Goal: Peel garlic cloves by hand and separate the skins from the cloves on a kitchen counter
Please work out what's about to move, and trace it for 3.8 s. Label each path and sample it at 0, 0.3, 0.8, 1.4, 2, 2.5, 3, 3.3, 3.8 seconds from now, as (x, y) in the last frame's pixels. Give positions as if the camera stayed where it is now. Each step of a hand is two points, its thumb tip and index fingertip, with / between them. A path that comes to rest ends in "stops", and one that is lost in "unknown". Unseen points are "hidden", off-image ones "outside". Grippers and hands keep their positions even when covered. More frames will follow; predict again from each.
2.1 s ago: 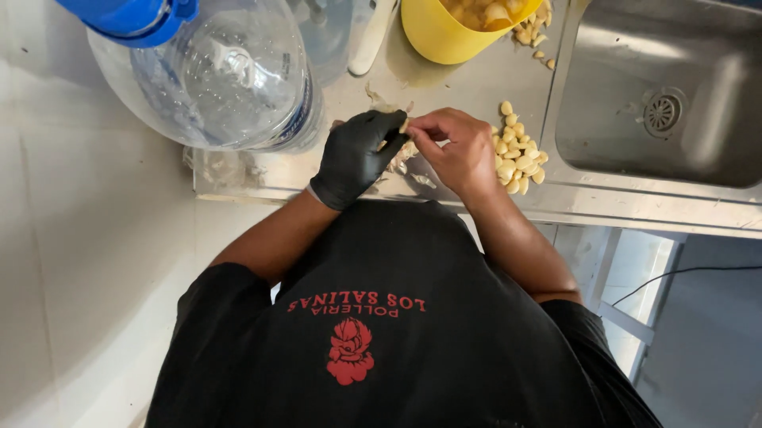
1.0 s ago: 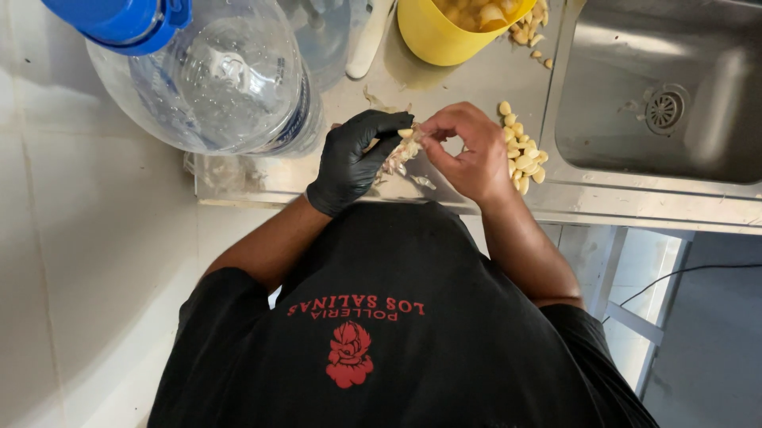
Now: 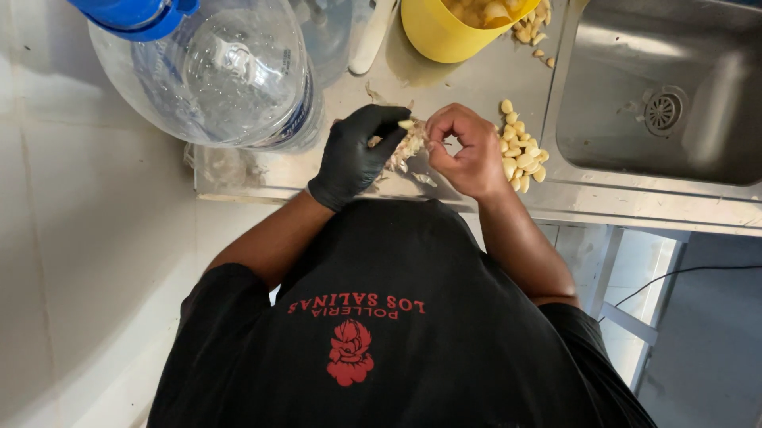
small garlic clove: (406, 124) (389, 111) (390, 123) (400, 120) (413, 130) (407, 119) (376, 100) (370, 103) (399, 125)
left hand: (405, 125)/(407, 114) (388, 116)/(386, 107) (387, 126)/(386, 112) (401, 123)/(401, 113) (412, 133)/(414, 123) (404, 121)/(409, 118) (372, 106)/(372, 96) (368, 108)/(368, 99) (395, 129)/(393, 122)
right hand: (427, 141)/(433, 146) (414, 155)/(409, 125) (392, 136)/(403, 122) (407, 125)/(412, 126) (428, 123)/(428, 126) (426, 130)/(428, 132) (403, 135)/(400, 131) (400, 142)/(396, 129) (406, 151)/(412, 128)

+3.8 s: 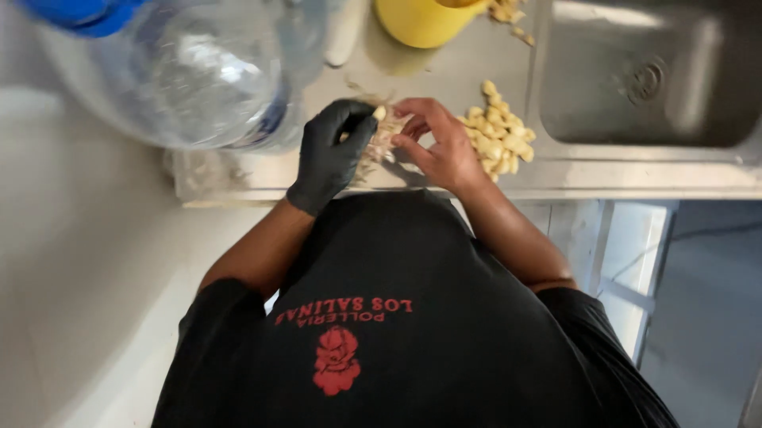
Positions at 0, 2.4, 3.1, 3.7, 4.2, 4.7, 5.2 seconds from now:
large garlic clove: hidden hidden hidden outside (410, 20) (372, 72) (360, 102)
handful of unpeeled garlic cloves: hidden hidden outside outside outside (434, 22) (404, 74)
left hand: (377, 118)/(373, 110) (332, 162)/(338, 148) (373, 95)/(379, 75) unknown
right hand: (390, 139)/(394, 115) outside outside outside outside (407, 101)/(393, 74) (401, 106)/(395, 87)

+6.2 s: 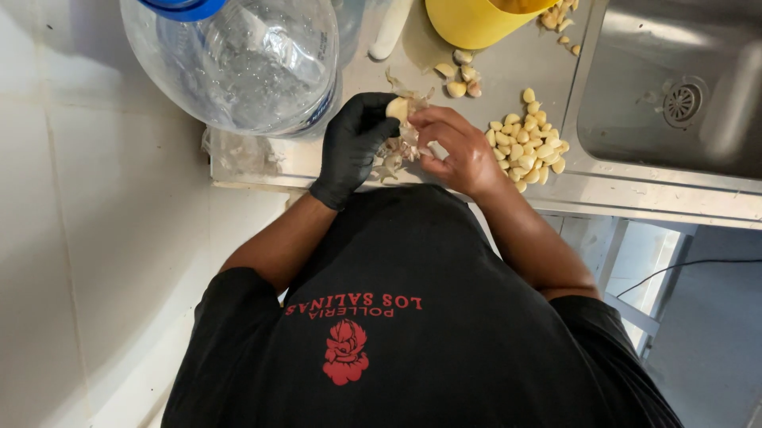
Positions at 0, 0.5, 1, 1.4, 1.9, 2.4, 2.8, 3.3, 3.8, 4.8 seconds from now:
large garlic clove: (396, 109) (413, 121) (418, 129) (418, 130) (419, 132) (415, 123) (428, 120) (426, 127) stops
left hand: (398, 119)/(390, 98) (414, 128)/(409, 108) (417, 129)/(419, 114) (416, 130)/(421, 113) (418, 133)/(424, 118) (414, 125)/(413, 106) (432, 136)/(427, 105) (432, 133)/(429, 110) (427, 135)/(425, 112) (426, 136)/(424, 94)
right hand: (415, 143)/(420, 146) (423, 123)/(426, 116) (430, 131)/(431, 127) (433, 134)/(430, 126) (437, 132)/(434, 131) (447, 124)/(439, 122) (434, 125)/(445, 124) (450, 121)/(455, 118) (440, 135)/(446, 127) (436, 139)/(444, 136)

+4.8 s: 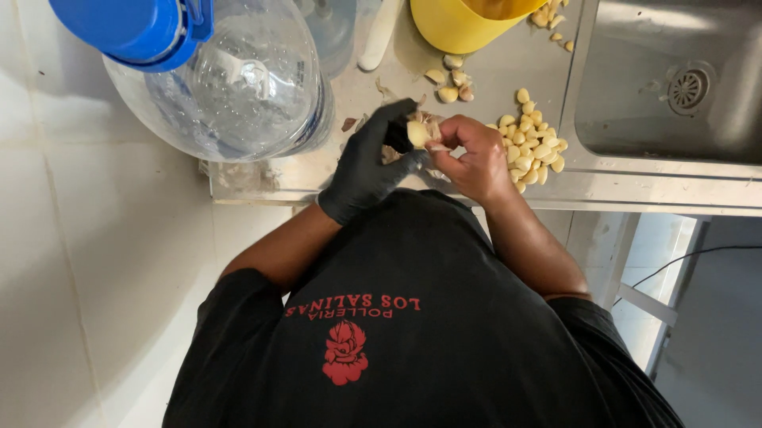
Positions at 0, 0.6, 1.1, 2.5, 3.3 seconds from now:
large garlic clove: (418, 133) (409, 136) (373, 110) hidden hidden
plump garlic clove: (448, 94) (448, 94) (448, 94) (449, 93) (434, 121)
left hand: (417, 143)/(413, 100) (404, 132)/(416, 113) (356, 110)/(376, 93) (394, 131)/(401, 113) (431, 130)/(429, 103)
right hand: (429, 143)/(437, 140) (446, 143)/(441, 146) (398, 146)/(406, 136) (451, 97)/(448, 91) (444, 126)/(447, 117)

